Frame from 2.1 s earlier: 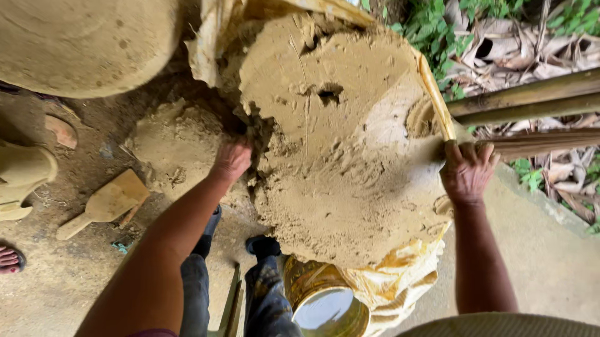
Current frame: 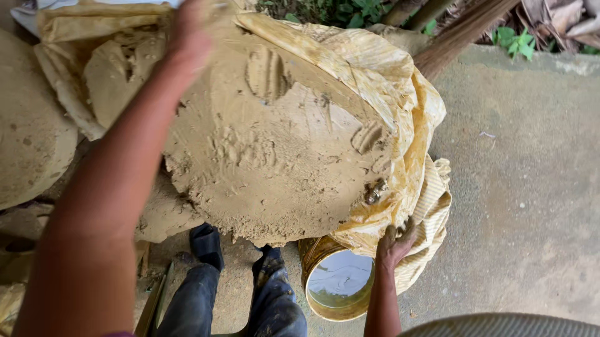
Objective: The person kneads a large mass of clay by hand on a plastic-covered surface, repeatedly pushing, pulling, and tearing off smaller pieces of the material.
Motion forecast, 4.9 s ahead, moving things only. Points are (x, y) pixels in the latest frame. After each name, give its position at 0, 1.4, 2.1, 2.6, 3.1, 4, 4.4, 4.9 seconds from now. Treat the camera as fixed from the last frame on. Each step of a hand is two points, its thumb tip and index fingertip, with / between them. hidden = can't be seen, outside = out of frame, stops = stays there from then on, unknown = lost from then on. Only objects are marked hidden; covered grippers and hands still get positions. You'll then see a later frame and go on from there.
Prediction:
kneaded lump of tan clay: hidden (140, 118) (160, 118) (199, 113) (180, 119) (186, 130) (178, 125) (214, 106)
yellowish plastic sheet: (408, 150) (338, 52) stops
right hand: (389, 225)/(409, 214) (281, 70)/(304, 43) (285, 70)/(310, 45) (282, 69)/(310, 42) (281, 69)/(303, 43) (237, 65)/(238, 20) (224, 161)/(223, 92) (232, 125)/(229, 64)

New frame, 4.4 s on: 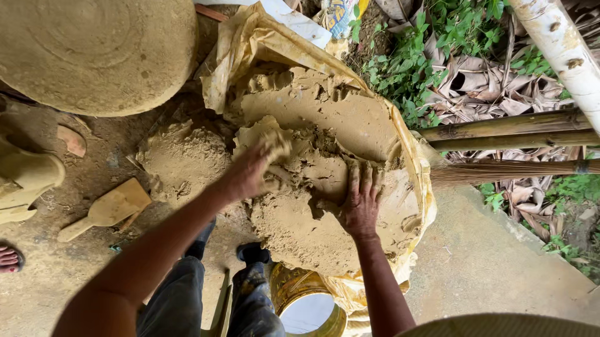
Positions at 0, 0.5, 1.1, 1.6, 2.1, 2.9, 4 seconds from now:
kneaded lump of tan clay: (309, 164) (323, 158) (329, 139) (304, 197) (289, 189) (273, 243) (276, 214)
left hand: (282, 180)/(289, 151) (299, 176)/(310, 128) (293, 123)/(306, 98) (279, 209)/(286, 190) (273, 238)/(289, 223) (236, 276)/(260, 270) (219, 175)/(232, 169)
right hand: (320, 204)/(357, 162) (336, 180)/(365, 145) (355, 146)/(367, 123) (333, 216)/(352, 202) (363, 217)/(368, 208) (284, 270)/(302, 247) (325, 218)/(345, 199)

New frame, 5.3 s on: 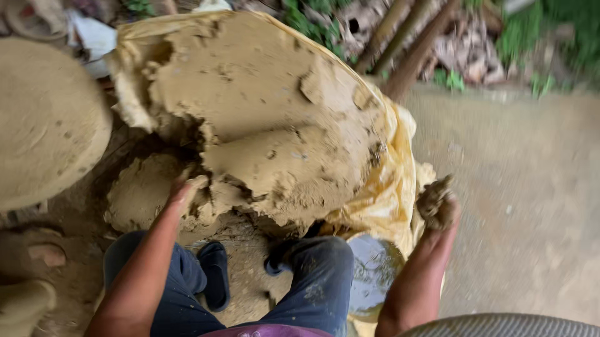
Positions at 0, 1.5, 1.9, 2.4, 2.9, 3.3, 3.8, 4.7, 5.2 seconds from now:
kneaded lump of tan clay: (258, 173) (257, 177) (255, 174) (260, 233) (259, 176) (285, 176) (295, 184) (313, 113) (317, 132)
left hand: (207, 175)/(203, 165) (221, 185)/(219, 149) (206, 172)/(209, 148) (211, 230)/(217, 204) (253, 184)/(236, 158) (217, 199)/(230, 167) (272, 211)/(276, 144) (307, 119)/(303, 91) (299, 122)/(301, 102)
right hand: (434, 182)/(435, 190) (284, 184)/(287, 144) (301, 161)/(294, 146) (317, 241)/(312, 212) (264, 143)/(255, 127) (307, 166)/(318, 110) (290, 210)/(309, 174) (316, 118)/(339, 100) (332, 146)/(336, 139)

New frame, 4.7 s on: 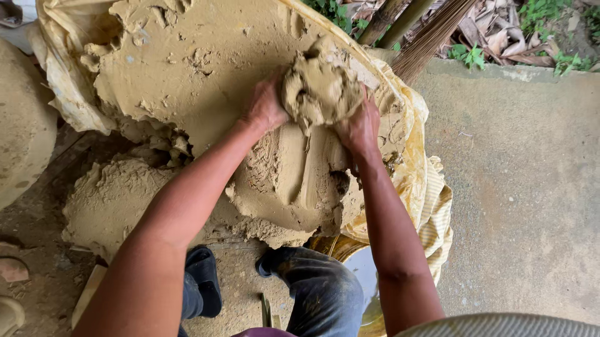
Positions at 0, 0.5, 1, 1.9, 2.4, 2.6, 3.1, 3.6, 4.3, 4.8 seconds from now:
kneaded lump of tan clay: (317, 98) (322, 122) (321, 152) (312, 161) (307, 185) (293, 206) (301, 231) (315, 226) (305, 196) (322, 259)
left hand: (310, 109)/(303, 69) (300, 116)/(302, 89) (282, 166)/(278, 114) (301, 180)/(268, 132) (295, 216)/(307, 170) (321, 279)/(316, 244) (295, 305)/(301, 284) (264, 258)/(265, 253) (283, 249)/(240, 162) (277, 226)/(271, 148)
right hand: (323, 108)/(352, 79) (342, 136)/(346, 128) (287, 199)/(287, 185) (294, 189)/(292, 192) (342, 247)/(339, 241) (340, 264)/(333, 257) (307, 293)/(300, 288) (327, 305)/(317, 298) (340, 98)/(337, 86) (295, 174)/(305, 151)

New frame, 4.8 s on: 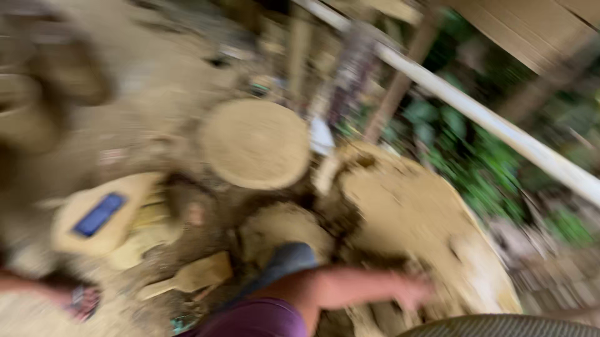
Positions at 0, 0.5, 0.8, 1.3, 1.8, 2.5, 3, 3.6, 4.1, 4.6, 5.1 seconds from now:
kneaded lump of tan clay: (412, 304) (388, 290) (375, 282) (413, 279) (418, 275) (369, 314) (395, 293) (437, 278) (382, 309) (375, 316) (403, 294)
left hand: (385, 276)/(415, 226) (347, 278)/(379, 233) (354, 282)/(393, 243) (400, 291)/(425, 252) (418, 262)/(418, 238) (337, 315)/(384, 278) (370, 306)/(399, 284) (419, 259)/(440, 244) (352, 296)/(374, 285) (351, 318)/(389, 302) (381, 298)/(414, 280)
right hand: (413, 256)/(424, 251) (351, 246)/(375, 233) (366, 274)/(400, 257) (420, 277)/(446, 275) (436, 292)/(451, 278) outside/(408, 329) (381, 320)/(424, 306) (454, 300)/(473, 287) outside/(413, 333) outside/(408, 327) (401, 319)/(433, 298)

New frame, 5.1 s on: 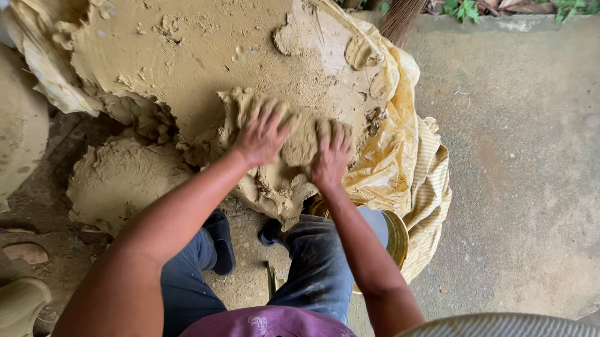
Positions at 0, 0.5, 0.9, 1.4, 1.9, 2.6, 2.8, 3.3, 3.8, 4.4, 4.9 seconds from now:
kneaded lump of tan clay: (291, 145) (297, 117) (303, 172) (272, 205) (286, 221) (284, 160) (291, 144) (293, 145) (280, 176) (269, 168) (278, 183)
left hand: (278, 160)/(293, 116) (281, 91)/(292, 63) (288, 155)/(303, 147) (271, 218)/(274, 201) (278, 211)/(274, 176) (283, 181)/(308, 160) (297, 142)/(318, 110) (296, 122)/(319, 104) (269, 202)/(280, 187) (270, 95)/(255, 73) (250, 200)/(232, 146)
right hand: (306, 163)/(320, 122) (330, 105)/(336, 84) (318, 194)/(346, 163) (314, 201)/(313, 189) (363, 184)/(370, 161) (295, 186)/(331, 159) (315, 146)/(338, 120) (339, 145)/(350, 119) (326, 174)/(322, 150) (321, 188)/(319, 161) (322, 170)/(320, 157)

